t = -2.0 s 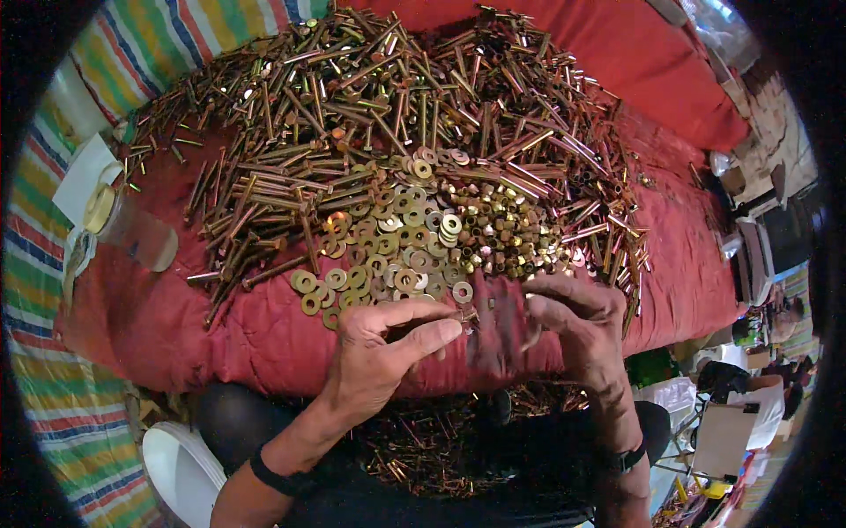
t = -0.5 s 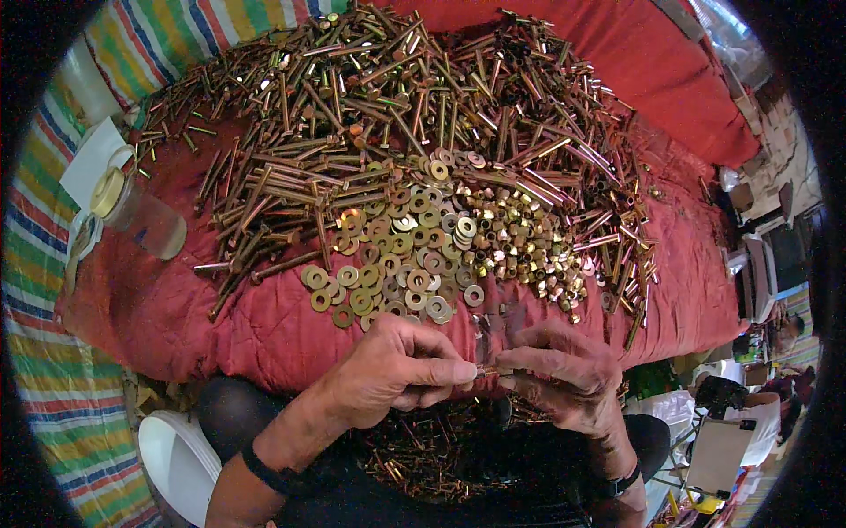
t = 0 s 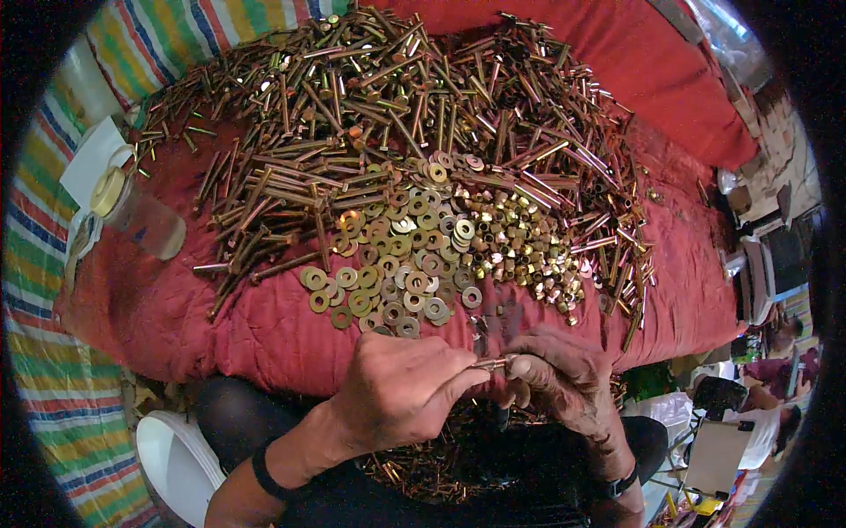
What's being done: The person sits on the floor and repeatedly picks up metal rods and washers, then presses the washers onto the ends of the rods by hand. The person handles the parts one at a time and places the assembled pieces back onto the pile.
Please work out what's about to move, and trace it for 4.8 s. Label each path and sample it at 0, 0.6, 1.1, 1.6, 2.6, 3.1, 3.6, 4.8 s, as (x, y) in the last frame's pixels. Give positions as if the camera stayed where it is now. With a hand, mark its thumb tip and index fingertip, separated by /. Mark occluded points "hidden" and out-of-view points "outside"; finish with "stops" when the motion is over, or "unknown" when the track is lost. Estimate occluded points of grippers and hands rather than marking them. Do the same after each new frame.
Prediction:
long brass bolt: (321, 238) (321, 238) (321, 238) (321, 238) (321, 238) (323, 232) (350, 238) (403, 314)
left hand: (480, 382)/(473, 363) (475, 367)/(462, 358) (483, 379)/(469, 369) (478, 378)/(466, 369) (412, 311)/(392, 306) (330, 250)/(311, 244) (357, 272)/(362, 242) (406, 310)/(413, 301)
right hand: (516, 371)/(505, 352) (525, 346)/(524, 348) (519, 353)/(514, 357) (504, 375)/(505, 353) (597, 276)/(600, 258) (604, 262)/(605, 234) (595, 262)/(586, 239) (480, 315)/(494, 299)

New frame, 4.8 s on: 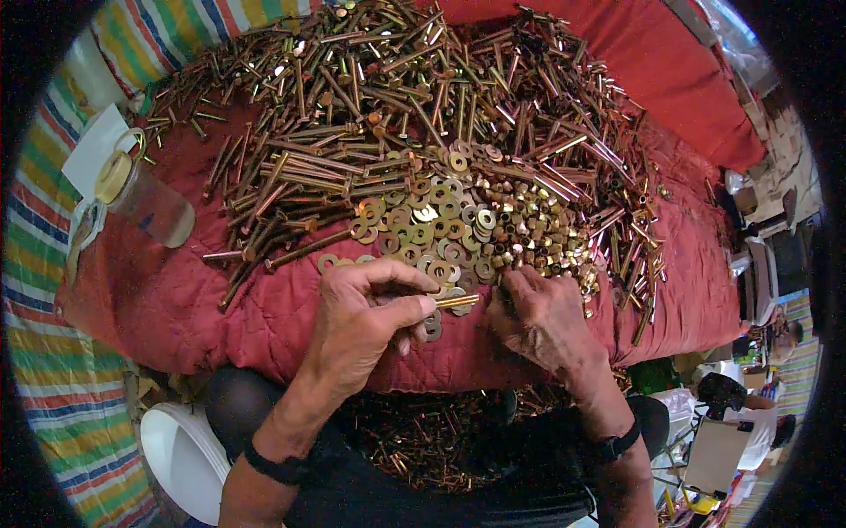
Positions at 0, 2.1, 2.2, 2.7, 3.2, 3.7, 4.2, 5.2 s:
long brass bolt: (430, 304) (469, 325) (475, 330) (475, 326) (477, 326) (477, 327) (466, 333) (481, 358)
flat brass washer: hidden (490, 319) (465, 331) (426, 358) (425, 358) hidden hidden hidden
brass sleeve tube: hidden (533, 302) (526, 306) (476, 322) (486, 322) (486, 322) (460, 333) (460, 362)
brass nut: hidden hidden hidden hidden hidden hidden (551, 301) (525, 352)
left hand: (429, 300)/(435, 291) (467, 330)/(467, 323) (451, 320)/(458, 322) (450, 301)/(470, 298) (478, 330)/(484, 314) (475, 326)/(480, 317) (485, 339)/(481, 332) (501, 370)/(488, 356)
right hand: (498, 306)/(511, 290) (579, 277)/(564, 260) (574, 279)/(553, 262) (506, 311)/(483, 293) (562, 304)/(570, 283) (548, 296)/(563, 298) (562, 299)/(550, 289) (528, 351)/(523, 346)

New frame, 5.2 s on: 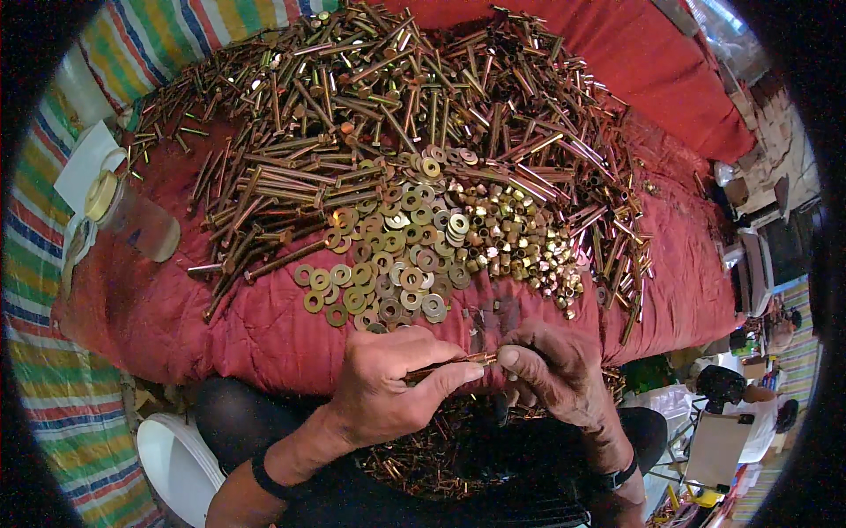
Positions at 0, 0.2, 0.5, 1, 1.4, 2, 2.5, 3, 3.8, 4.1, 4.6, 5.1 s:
long brass bolt: (449, 364) (471, 368) (443, 348) (451, 356) (449, 356) (451, 358) hidden hidden hidden hidden hidden hidden
long brass bolt: (286, 260) (286, 260) (286, 260) (286, 260) (286, 260) (286, 260) (286, 260) hidden hidden hidden (391, 306) (432, 332)
brass sleeve tube: (434, 368) (430, 361) (423, 350) (427, 356) (425, 356) (427, 357) hidden hidden hidden hidden hidden hidden
flat brass washer: hidden hidden hidden hidden hidden hidden hidden hidden hidden hidden (458, 277) (460, 305)
left hand: (475, 375)/(462, 362) (475, 379)/(463, 372) (466, 358)/(455, 350) (471, 365)/(466, 358) (469, 364)/(465, 361) (470, 363)/(466, 361) (394, 309)/(396, 301) (320, 250)/(326, 234) (315, 295)/(320, 267) (305, 282)/(313, 266) (409, 307)/(413, 285) (446, 337)/(440, 331)
right hand: (503, 356)/(499, 351) (505, 329)/(504, 371) (540, 317)/(529, 349) (502, 364)/(504, 358) (500, 369)/(509, 342) (492, 377)/(497, 336) (597, 246)/(601, 232) (594, 244)/(585, 216) (440, 293)/(449, 271) (432, 286)/(434, 264) (478, 290)/(478, 288) (473, 343)/(469, 321)

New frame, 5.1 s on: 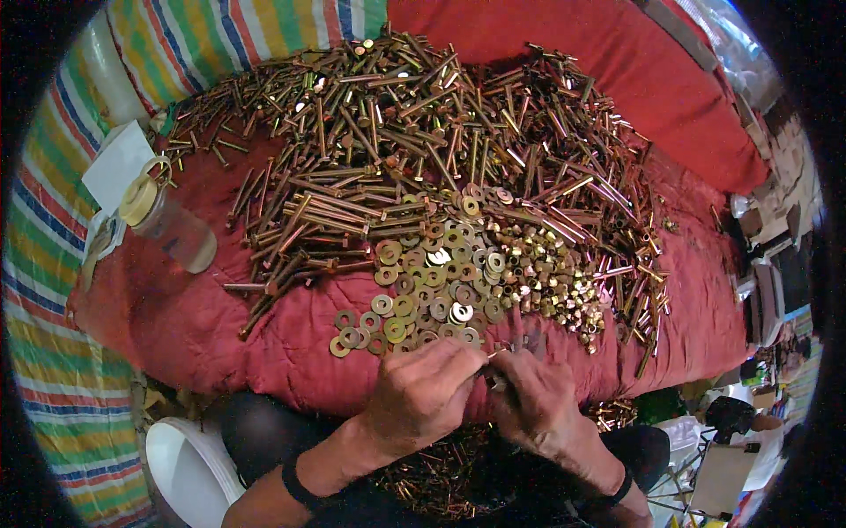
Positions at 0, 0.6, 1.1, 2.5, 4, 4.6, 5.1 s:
long brass bolt: (469, 363) (479, 377) (467, 364) (464, 358) (480, 393) (484, 384) (484, 384)
flat brass washer: (494, 339) (496, 375) (481, 361) hidden hidden hidden hidden
brass sleeve tube: (538, 326) (538, 345) (561, 326) (457, 357) hidden (457, 387) (445, 384)
left hand: (480, 368)/(475, 362) (493, 379)/(480, 369) (480, 367)/(467, 362) (475, 357)/(481, 350) (490, 389)/(485, 402) (497, 394)/(491, 384) (488, 395)/(484, 391)
right hand: (504, 374)/(501, 354) (581, 295)/(545, 309) (532, 315)/(543, 290) (527, 322)/(530, 308) (522, 399)/(520, 378) (537, 380)/(540, 369) (515, 396)/(514, 375)

